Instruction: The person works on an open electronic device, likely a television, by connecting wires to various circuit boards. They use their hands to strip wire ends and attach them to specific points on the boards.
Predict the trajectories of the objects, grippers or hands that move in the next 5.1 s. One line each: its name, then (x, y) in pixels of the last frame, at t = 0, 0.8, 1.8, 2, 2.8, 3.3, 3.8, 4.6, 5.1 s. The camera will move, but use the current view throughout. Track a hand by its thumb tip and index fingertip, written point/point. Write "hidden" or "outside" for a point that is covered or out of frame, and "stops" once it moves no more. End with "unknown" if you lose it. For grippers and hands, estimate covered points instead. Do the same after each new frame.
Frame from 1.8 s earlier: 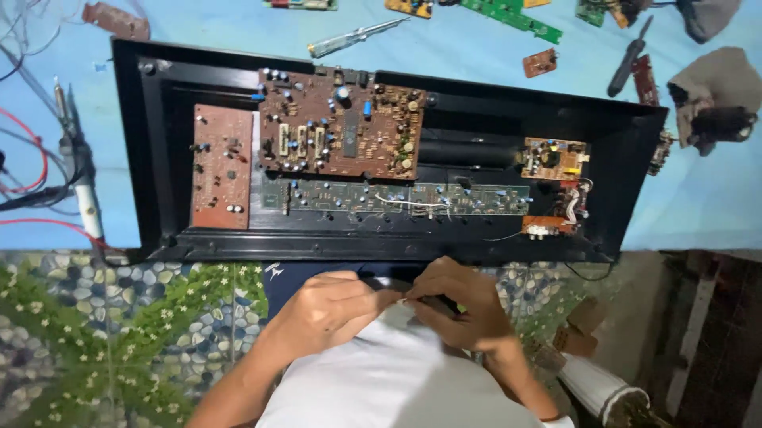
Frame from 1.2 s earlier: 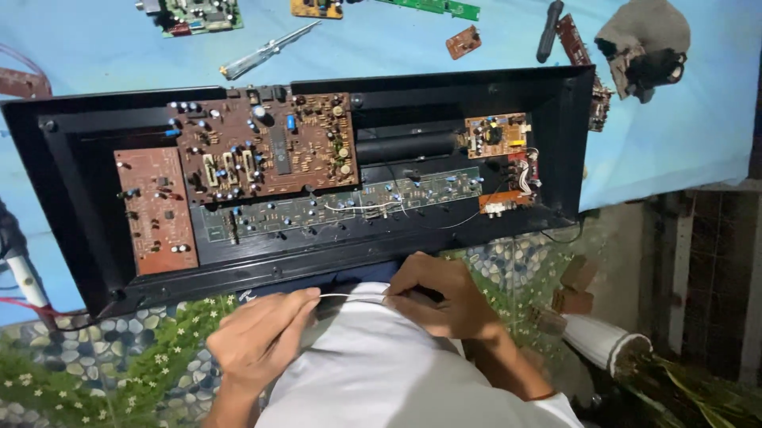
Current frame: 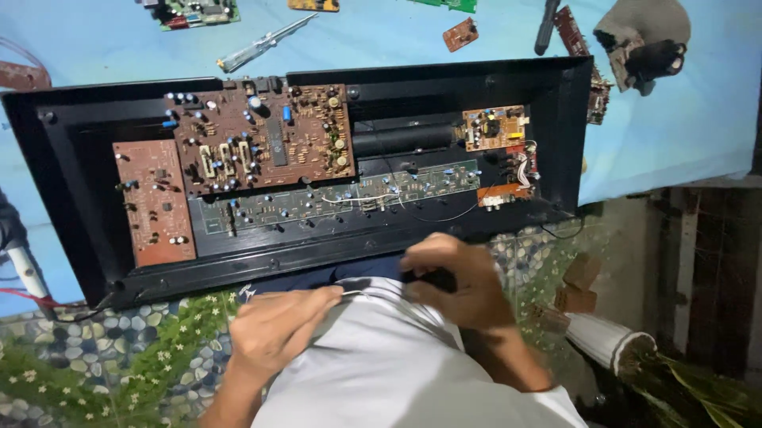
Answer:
short white wire: (371, 287) (385, 289) (560, 205) (555, 202) (558, 201) (557, 209) (514, 203) (546, 193) (534, 195)
left hand: (328, 309)/(333, 288) (353, 307)/(356, 289) (332, 280)/(336, 271) (314, 269)/(316, 262) (294, 236)/(297, 234) (299, 239)/(304, 238) stops
right hand: (400, 296)/(406, 266) (387, 293)/(387, 288) (581, 197)/(588, 193) (571, 193)/(578, 190) (576, 190)/(583, 185) (544, 201)/(544, 198) (503, 197)/(500, 196) (540, 189)/(541, 191) (526, 192)/(526, 190)

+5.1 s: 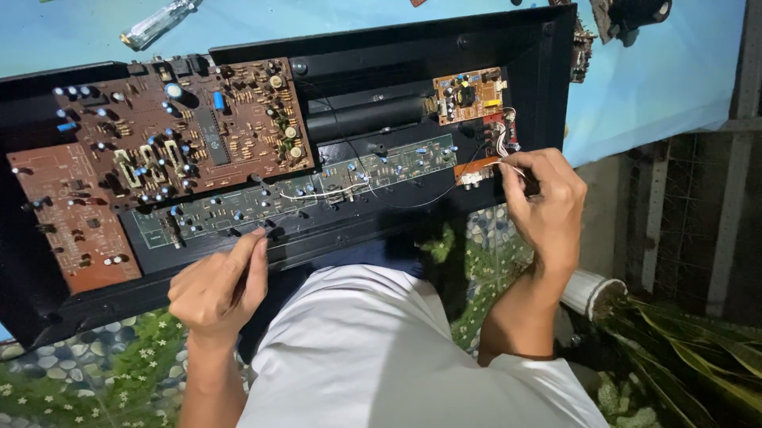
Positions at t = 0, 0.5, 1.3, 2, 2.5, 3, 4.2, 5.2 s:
short white wire: (512, 168) (499, 163) (511, 168) (499, 159) (495, 159) stops
left hand: (256, 238)/(260, 239) (256, 238)/(261, 238) (261, 238)/(263, 238) (260, 239)/(263, 238) (263, 238)/(265, 237) (260, 241)/(264, 238) (457, 217)/(475, 184) (477, 209)/(473, 185)

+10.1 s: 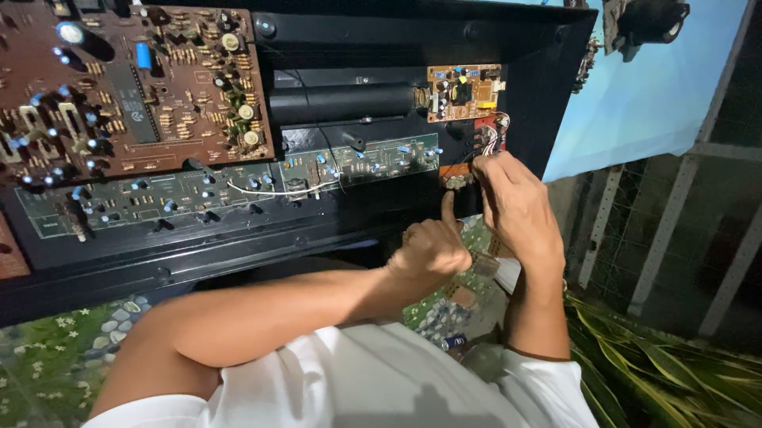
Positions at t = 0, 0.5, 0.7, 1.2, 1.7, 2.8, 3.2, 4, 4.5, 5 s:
short white wire: hidden hidden (473, 169) (502, 186) (504, 178) (487, 176) (485, 183) (473, 200) (474, 204) (490, 180)
left hand: (455, 220)/(455, 198) (449, 223)/(455, 197) (451, 224)/(453, 192) (419, 271)/(456, 237) (397, 312)/(421, 274) (368, 279)/(378, 276) (363, 274)/(376, 273) (358, 272)/(372, 266) stops
right hand: (484, 172)/(471, 165) (479, 173)/(471, 166) (479, 171)/(472, 165) (488, 201)/(502, 166) (526, 195)/(522, 187) (488, 149)/(483, 142) (490, 151)/(487, 149) (488, 172)/(482, 175) (489, 175)/(484, 181) (493, 153)/(492, 160)

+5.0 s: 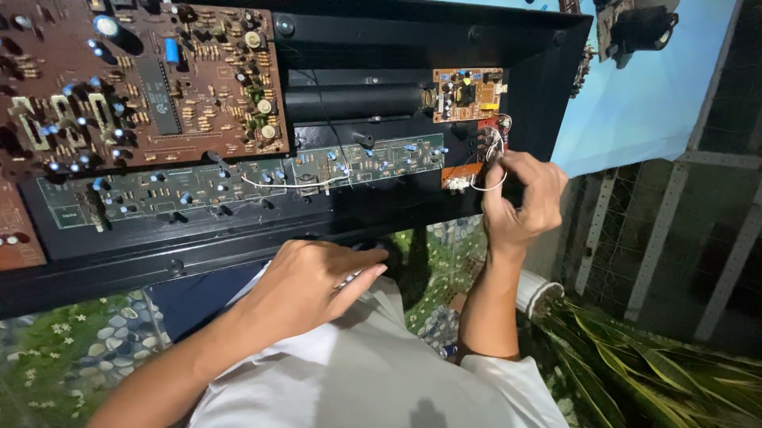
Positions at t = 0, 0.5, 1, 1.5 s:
short white wire: (499, 182) (494, 168) (490, 162) (490, 160)
right hand: (502, 156)/(502, 162) (499, 140)/(500, 155) (496, 139)/(493, 151) (491, 148)/(498, 144)

